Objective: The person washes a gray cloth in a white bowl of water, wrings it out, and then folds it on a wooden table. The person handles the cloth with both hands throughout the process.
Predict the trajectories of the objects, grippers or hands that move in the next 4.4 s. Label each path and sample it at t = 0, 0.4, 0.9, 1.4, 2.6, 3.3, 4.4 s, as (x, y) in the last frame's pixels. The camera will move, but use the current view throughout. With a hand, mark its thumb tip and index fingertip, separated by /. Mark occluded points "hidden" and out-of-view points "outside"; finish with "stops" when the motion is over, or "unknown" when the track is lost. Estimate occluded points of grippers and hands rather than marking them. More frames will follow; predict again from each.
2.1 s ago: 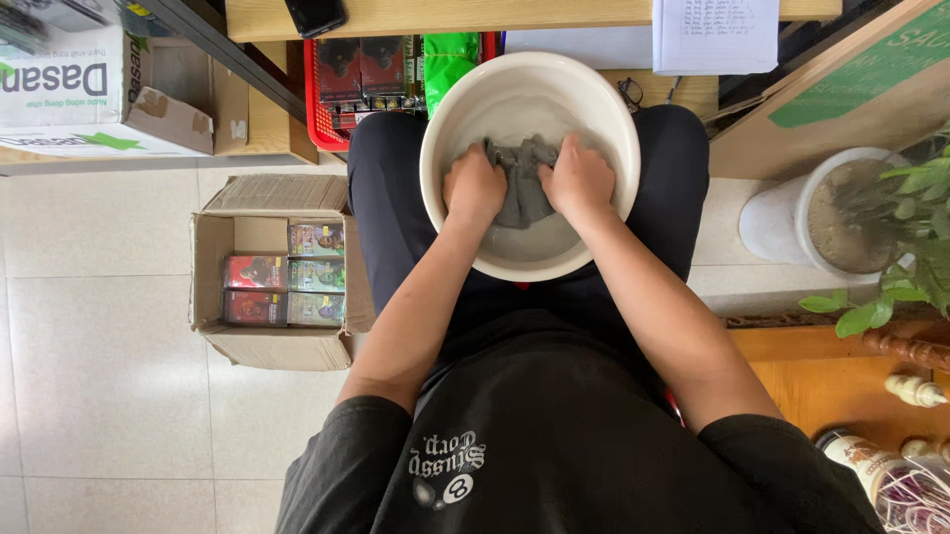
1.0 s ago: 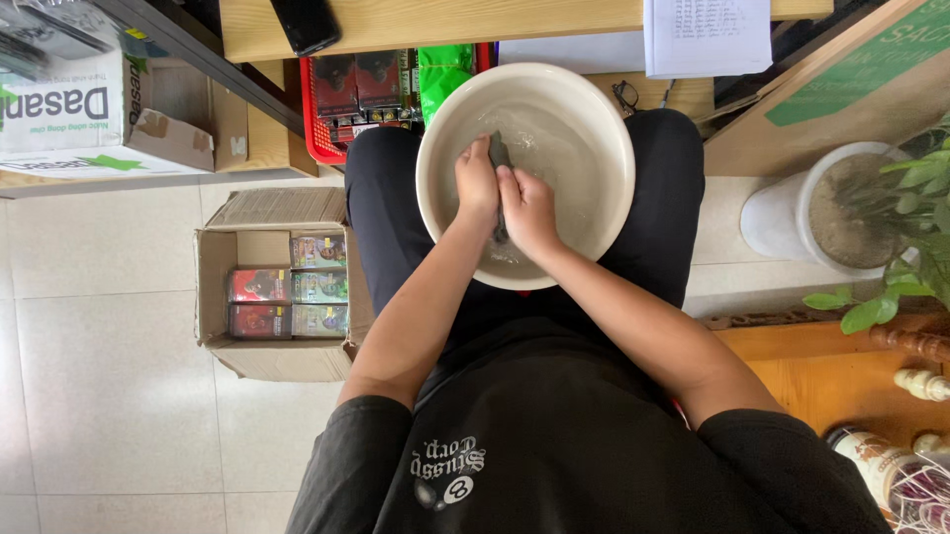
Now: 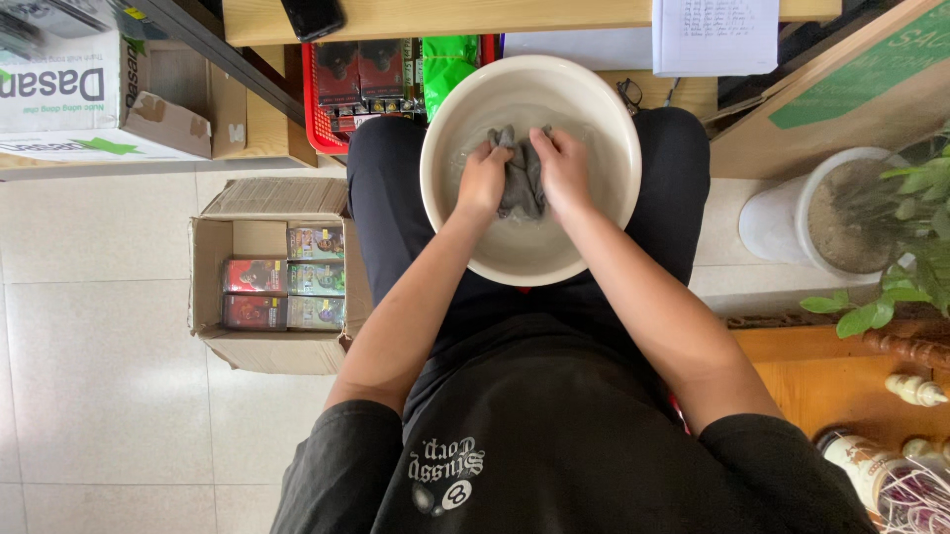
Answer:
gray cloth: (520, 175) (515, 191) (528, 185) (515, 169) (521, 199) (521, 183) (529, 208)
left hand: (514, 151)/(499, 144) (510, 126)/(517, 145) (522, 145)/(537, 163) (520, 144)/(529, 149) (514, 144)/(526, 160) (501, 132)/(507, 145) (499, 194)/(510, 185)
right hand: (538, 139)/(539, 163) (520, 152)/(516, 178) (536, 125)/(531, 153) (520, 155)/(525, 184) (520, 143)/(524, 170) (536, 149)/(544, 172) (555, 209)/(561, 201)

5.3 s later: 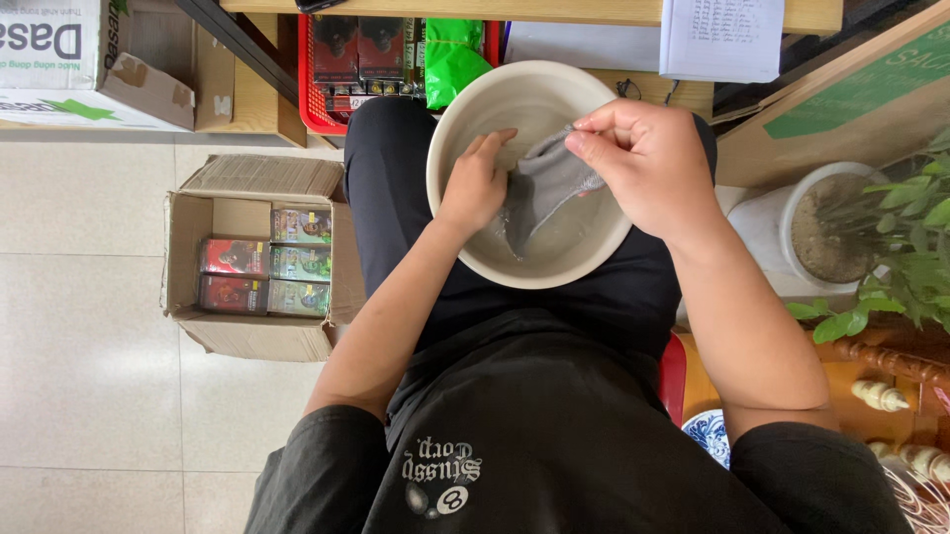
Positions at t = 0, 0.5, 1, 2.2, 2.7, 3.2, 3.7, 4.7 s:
gray cloth: (543, 184) (524, 190) (529, 194) (545, 147) (530, 136) (550, 146) (540, 165) (549, 183)
left hand: (495, 173)/(514, 134) (496, 171)/(511, 149) (525, 211)/(527, 159) (520, 154)/(529, 139) (513, 150)/(559, 103) (544, 155)/(576, 130) (538, 204)/(559, 136) (514, 208)/(565, 154)
right hand: (582, 146)/(576, 134) (542, 179)/(540, 172) (530, 181)/(529, 173) (616, 136)/(615, 147) (555, 180)/(557, 188) (531, 185)/(545, 138) (544, 183)/(549, 148) (531, 207)/(528, 192)

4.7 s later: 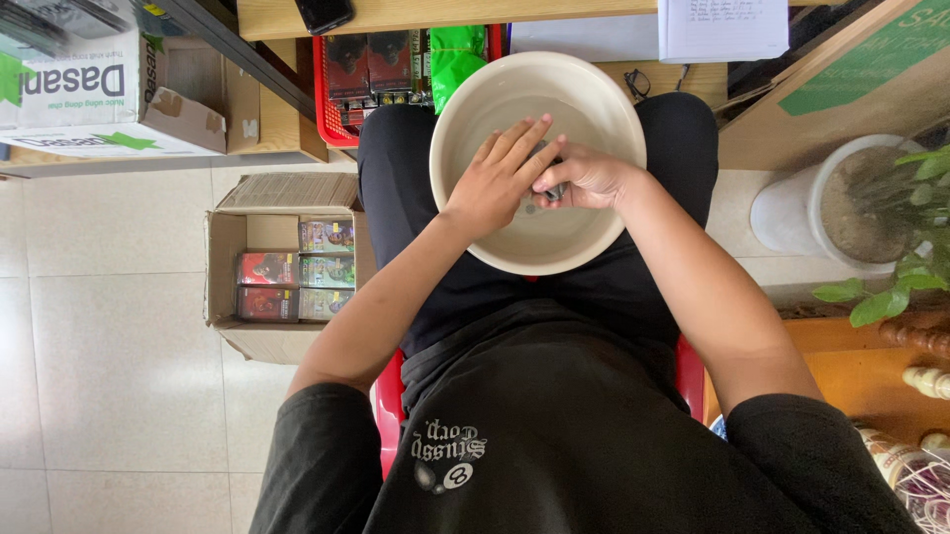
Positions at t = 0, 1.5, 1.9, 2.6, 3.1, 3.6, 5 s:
gray cloth: (551, 174) (531, 146) hidden hidden (524, 153) hidden (514, 144)
left hand: (519, 201)/(563, 143) (524, 176)/(524, 127) (529, 149)/(532, 154) (524, 179)/(527, 191) (528, 172)/(524, 166) (535, 154)/(550, 132) (541, 171)/(527, 174)
right hand: (534, 198)/(531, 184) (547, 163)/(556, 167) (534, 210)/(542, 187) (531, 149)/(541, 162) (547, 150)/(549, 147) (539, 204)/(547, 177) (538, 115)/(537, 136)

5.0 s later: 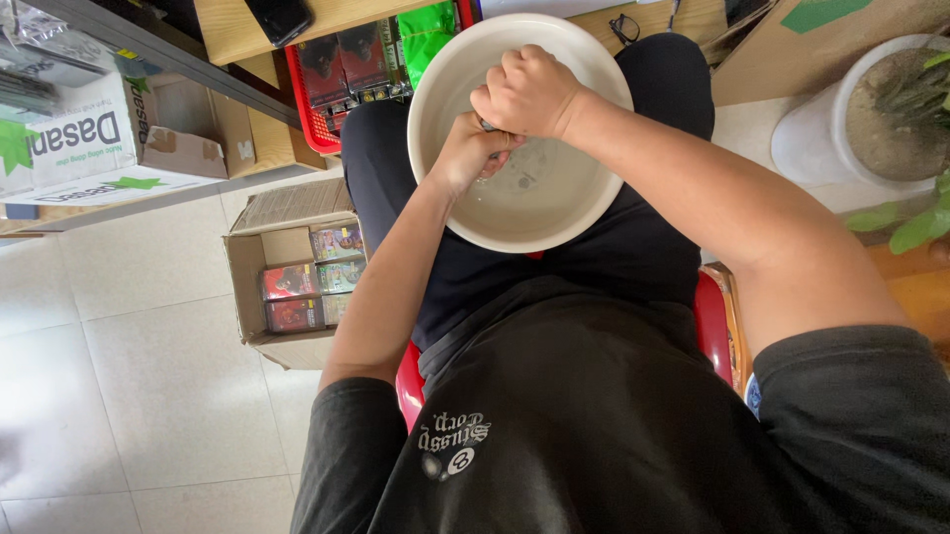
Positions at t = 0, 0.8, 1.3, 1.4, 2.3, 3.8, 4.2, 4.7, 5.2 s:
gray cloth: (487, 125) (498, 110) (462, 87) (459, 85) (446, 101) outside (428, 1) (473, 81) (481, 95)
white bowl: (520, 133) (520, 133) (520, 133) (520, 133) (520, 133) (625, 45) (844, 92) (775, 176) (725, 165)
left hand: (520, 148)/(505, 153) (508, 131)/(492, 152) (441, 90)/(463, 99) (445, 92)/(462, 95) (478, 113)/(467, 103) outside/(374, 28) (460, 12)/(459, 38) (494, 91)/(478, 108) (511, 112)/(480, 110)
right hand: (506, 89)/(509, 112) (516, 119)/(527, 110) (490, 149)/(493, 139) (502, 159)/(501, 118) (517, 35)/(511, 50) (745, 4)/outside outside (817, 238)/(830, 243) (721, 224)/(736, 227)

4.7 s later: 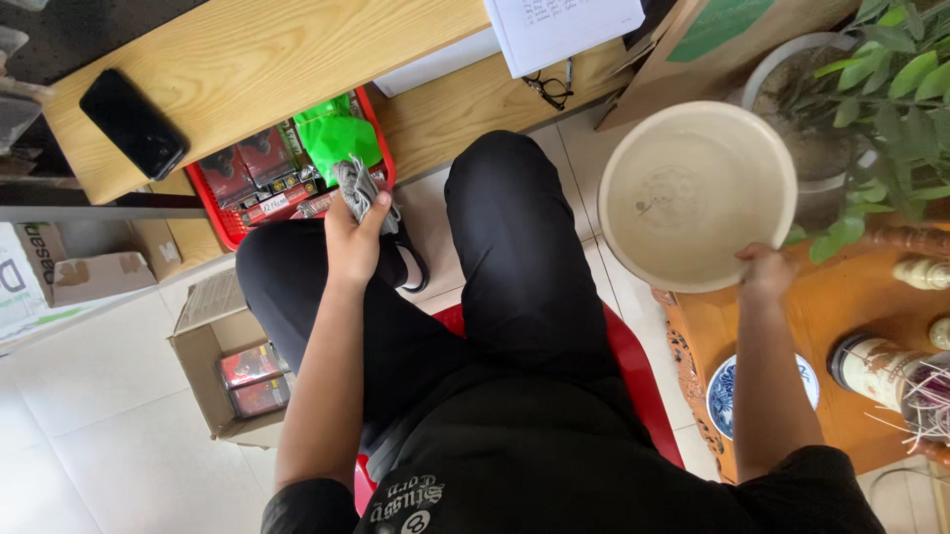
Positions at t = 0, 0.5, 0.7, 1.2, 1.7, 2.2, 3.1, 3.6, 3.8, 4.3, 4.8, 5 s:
gray cloth: (361, 193) (376, 197) (381, 200) (376, 199) (353, 227) (324, 210) (394, 221) (374, 155) (384, 162) (366, 175) (256, 163) (363, 208)
white bowl: (696, 196) (651, 184) (657, 178) (651, 169) stops
left hand: (384, 200)/(374, 215) (409, 210)/(380, 208) (413, 212)/(381, 202) (392, 206)/(358, 197) (340, 237)/(345, 216) (342, 218)/(326, 203) (412, 221)/(387, 192) (325, 174)/(345, 189) (337, 195)/(356, 182) (366, 208)/(398, 175) (399, 220)/(413, 170) (433, 233)/(435, 184)
right hand: (743, 254)/(756, 258) (656, 243)/(672, 242) (656, 227)/(671, 224) (649, 216)/(656, 222) (664, 170)/(669, 161) (336, 184)/(342, 177) (378, 159)/(385, 149) (407, 133)/(410, 140) (419, 103)/(416, 99) (361, 173)/(337, 102) (335, 243)/(313, 217) (376, 208)/(371, 206)

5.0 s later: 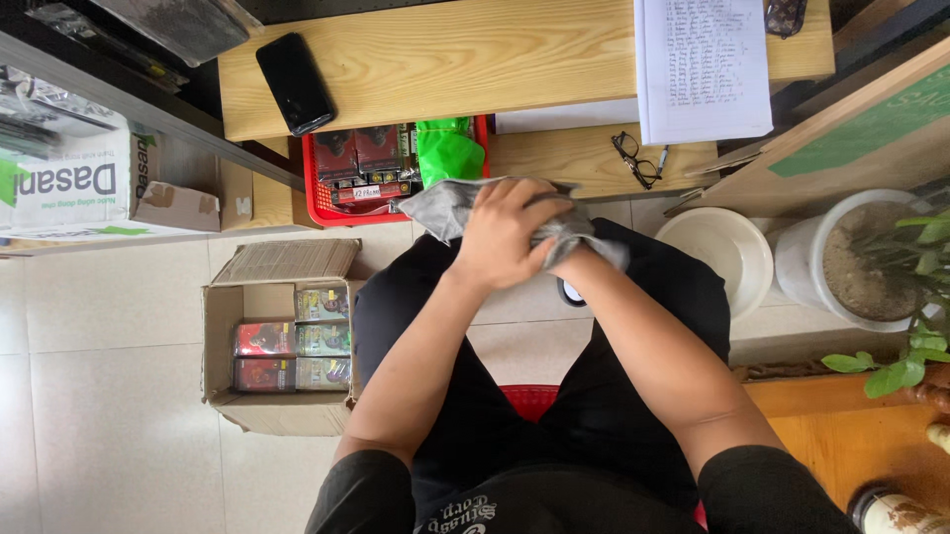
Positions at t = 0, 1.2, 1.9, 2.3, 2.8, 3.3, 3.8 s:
gray cloth: (497, 215) (489, 197) (527, 180) (547, 181) (519, 180) (494, 212) (555, 269)
left hand: (570, 254)/(576, 213) (488, 197)/(496, 162) (489, 206)/(480, 180) (442, 174)/(487, 142) (447, 161)/(454, 167) (447, 182)/(437, 179) outside
right hand: (500, 220)/(497, 216) (477, 258)/(473, 222) (532, 173)/(518, 189) (548, 171)/(529, 179) (598, 154)/(576, 156) (548, 194)/(553, 188) (565, 227)/(561, 231)

